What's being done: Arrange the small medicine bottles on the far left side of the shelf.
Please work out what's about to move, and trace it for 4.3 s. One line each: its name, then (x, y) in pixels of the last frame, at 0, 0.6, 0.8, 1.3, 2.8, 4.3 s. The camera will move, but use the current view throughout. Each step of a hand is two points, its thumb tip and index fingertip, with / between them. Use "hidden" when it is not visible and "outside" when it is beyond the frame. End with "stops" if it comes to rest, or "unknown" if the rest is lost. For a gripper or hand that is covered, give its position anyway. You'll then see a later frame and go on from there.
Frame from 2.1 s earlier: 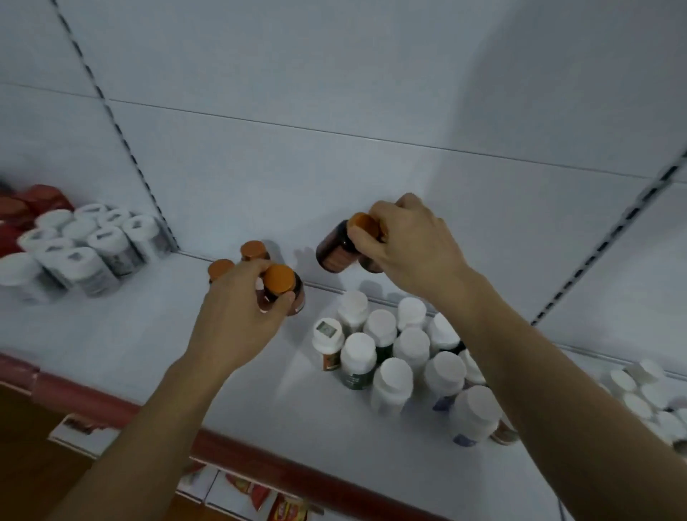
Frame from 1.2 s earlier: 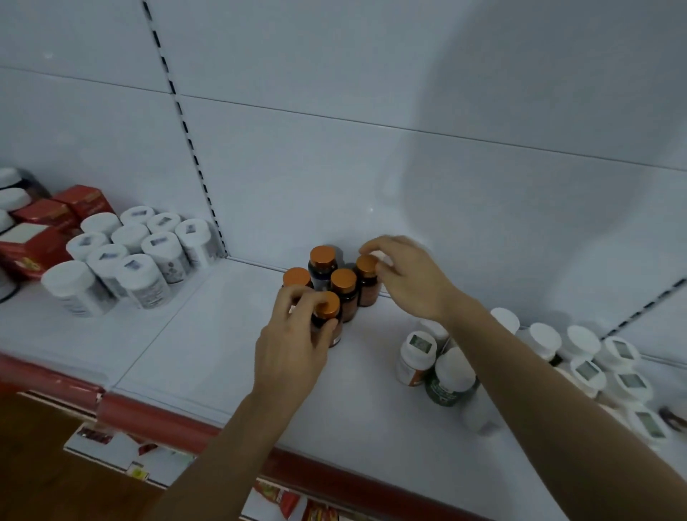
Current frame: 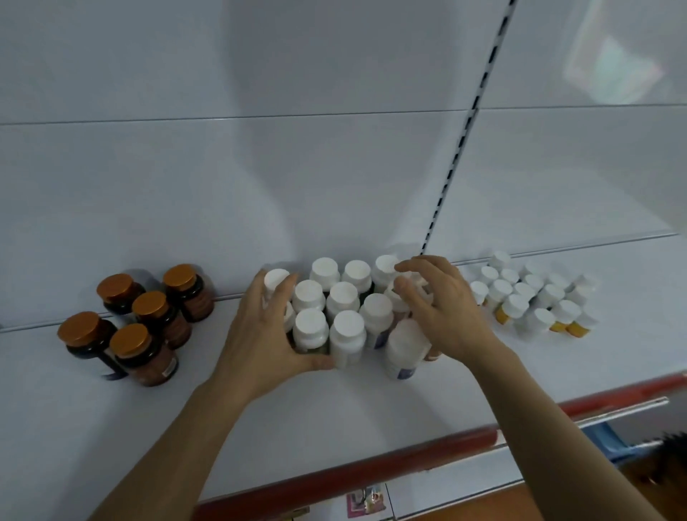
small white bottle with dark red label: hidden (495, 295) (497, 291) (503, 290) hidden outside
small white bottle with yellow label: (581, 324) (581, 324) (581, 324) (591, 317) outside outside
left hand: (340, 364)/(299, 275) (478, 286)/(456, 261) (497, 295)/(492, 268) (500, 296)/(499, 280) unknown
right hand: (400, 278)/(396, 269) (571, 288)/(560, 275) (587, 300)/(583, 289) (583, 327)/(586, 311) outside outside

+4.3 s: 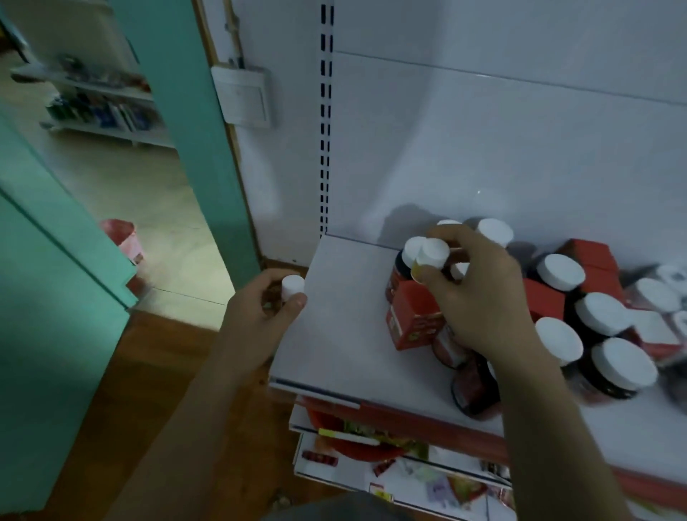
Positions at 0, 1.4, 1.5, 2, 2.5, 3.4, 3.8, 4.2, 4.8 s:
small white bottle with dark red label: (292, 289) (342, 227) (342, 227) (342, 227) hidden hidden hidden hidden hidden
small white bottle with yellow label: (430, 259) (365, 230) (365, 230) (365, 230) hidden hidden hidden hidden hidden
red Fe bottle with white cap: (406, 269) (406, 269) (406, 269) (416, 267) (385, 232) outside outside outside outside
red medicine box: (414, 315) (414, 315) (414, 315) (412, 302) (427, 283) outside outside outside outside
left hand: (311, 295)/(301, 281) (330, 233)/(327, 228) (326, 229)/(325, 224) (410, 264)/(423, 234) (388, 219)/(386, 189) outside outside outside outside
right hand: (425, 266)/(424, 247) (379, 233)/(377, 206) (413, 232)/(412, 207) (400, 274)/(435, 276) (420, 266)/(455, 249) outside outside outside unknown

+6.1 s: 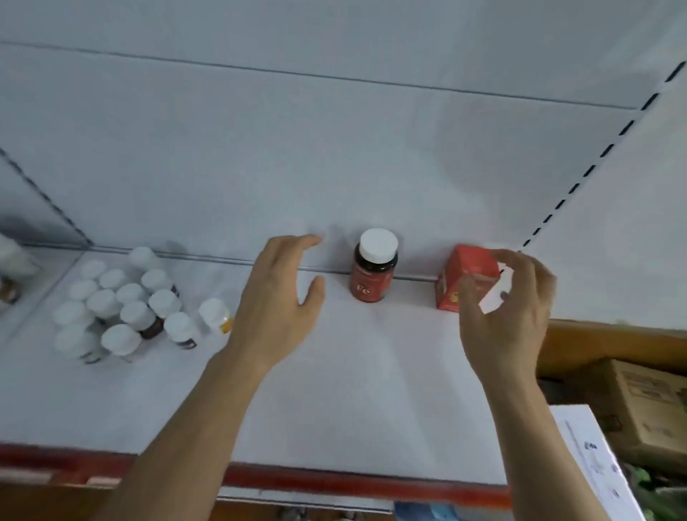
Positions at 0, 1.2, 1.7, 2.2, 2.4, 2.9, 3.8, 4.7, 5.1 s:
small white bottle with dark red label: (182, 331) outside outside hidden hidden hidden outside outside hidden
small white bottle with yellow label: (217, 316) (103, 251) outside outside outside outside outside outside hidden
left hand: (316, 280)/(321, 241) outside outside unknown
right hand: (468, 278)/(493, 251) (110, 247)/(117, 247) outside outside outside outside outside outside outside

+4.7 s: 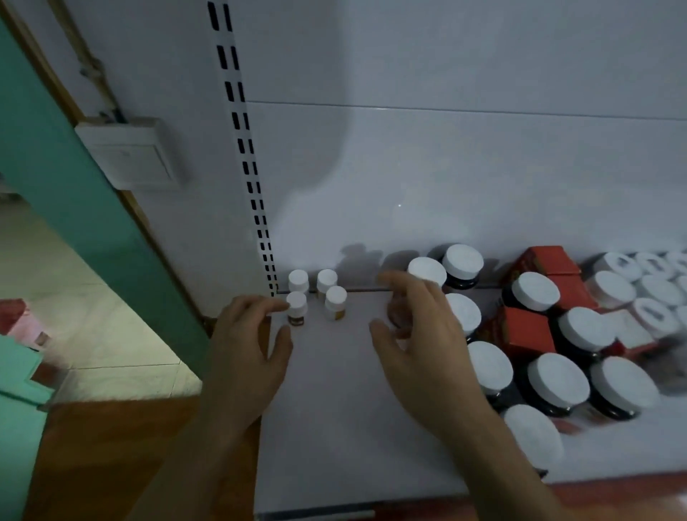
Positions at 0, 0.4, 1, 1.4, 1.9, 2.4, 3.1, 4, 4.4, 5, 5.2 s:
red Fe bottle with white cap: (423, 279) (417, 294) (561, 267) outside outside outside outside outside outside hidden hidden
red Fe bottle with white cap: (460, 317) (444, 332) outside outside outside outside outside outside stops
left hand: (288, 328)/(285, 304) (419, 293)/(448, 262) (585, 274)/(571, 221) outside outside outside outside outside outside outside outside
right hand: (376, 322)/(379, 279) (435, 323)/(456, 294) outside outside outside outside outside outside outside outside outside

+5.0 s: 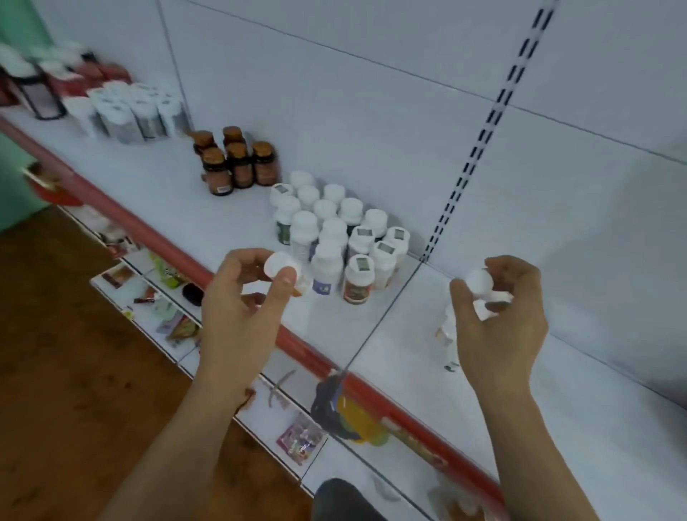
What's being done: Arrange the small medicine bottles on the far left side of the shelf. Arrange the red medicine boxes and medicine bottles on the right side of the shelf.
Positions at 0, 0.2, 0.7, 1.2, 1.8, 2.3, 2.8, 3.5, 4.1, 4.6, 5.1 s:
small white medicine bottle: (284, 272) (167, 264) outside outside outside outside (38, 72) hidden hidden hidden hidden
small white bottle with yellow label: (477, 285) (305, 235) (38, 139) outside outside outside (4, 38) hidden hidden hidden hidden
dark bottle with white and pink label: (75, 63) (75, 63) (75, 63) (75, 63) (75, 63) (75, 63) (75, 63) (74, 63) outside outside (161, 199)
dark bottle with white and pink label: (11, 63) (11, 63) (11, 63) (11, 63) (11, 63) (11, 63) (11, 63) outside outside outside (10, 389)
left hand: (288, 270)/(277, 258) (160, 256)/(153, 243) outside outside outside outside (16, 58)/(25, 50) (66, 60)/(74, 48) outside outside/(6, 82) (144, 185)/(188, 171)
right hand: (459, 280)/(489, 262) (304, 238)/(322, 218) (49, 157)/(49, 130) outside outside outside (26, 61)/(43, 51) outside/(9, 29) outside outside (23, 340)/(5, 418)

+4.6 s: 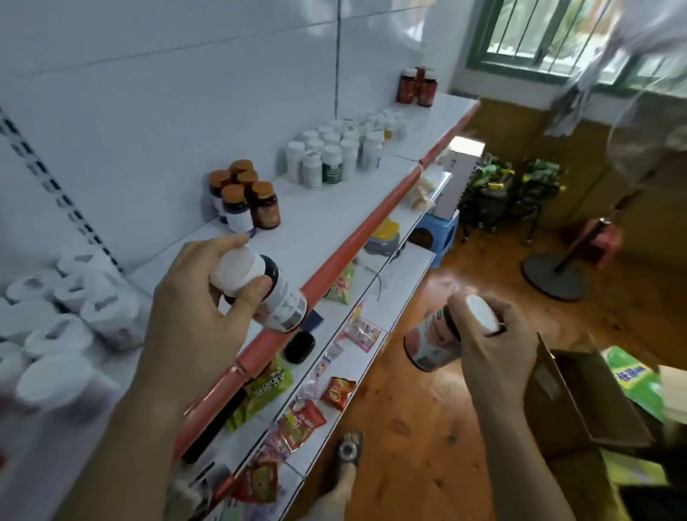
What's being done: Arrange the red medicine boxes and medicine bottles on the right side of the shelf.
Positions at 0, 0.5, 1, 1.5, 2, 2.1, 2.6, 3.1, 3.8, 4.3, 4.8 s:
small white medicine bottle: hidden hidden hidden (437, 98) hidden hidden hidden (424, 108) (432, 91) (486, 178) (515, 453)
small white medicine bottle: hidden hidden hidden (395, 126) (395, 126) (395, 126) (395, 126) (398, 126) (397, 117) (368, 164) (267, 340)
dark bottle with white and pink label: (261, 289) (401, 142) (458, 105) (445, 93) (425, 90) (422, 93) (424, 98) (424, 98) (424, 98) hidden hidden
dark bottle with white and pink label: (451, 333) (506, 177) (528, 124) (492, 82) (460, 72) (461, 68) (466, 64) hidden hidden hidden hidden
left hand: (265, 277)/(254, 242) (415, 124)/(399, 111) (469, 90)/(454, 83) (450, 84)/(439, 77) (430, 87)/(417, 75) (433, 94)/(413, 82) (428, 112)/(419, 107) (410, 124)/(400, 120) (411, 117)/(405, 112) (461, 209)/(458, 212) (459, 501)/outside
right hand: (459, 295)/(473, 298) (498, 156)/(518, 157) (520, 111)/(528, 112) (481, 73)/(483, 76) (450, 72)/(449, 65) (453, 66)/(451, 61) (432, 71)/(426, 70) (407, 121)/(401, 113) (407, 113)/(403, 103) (386, 160)/(378, 149) (295, 335)/(283, 331)

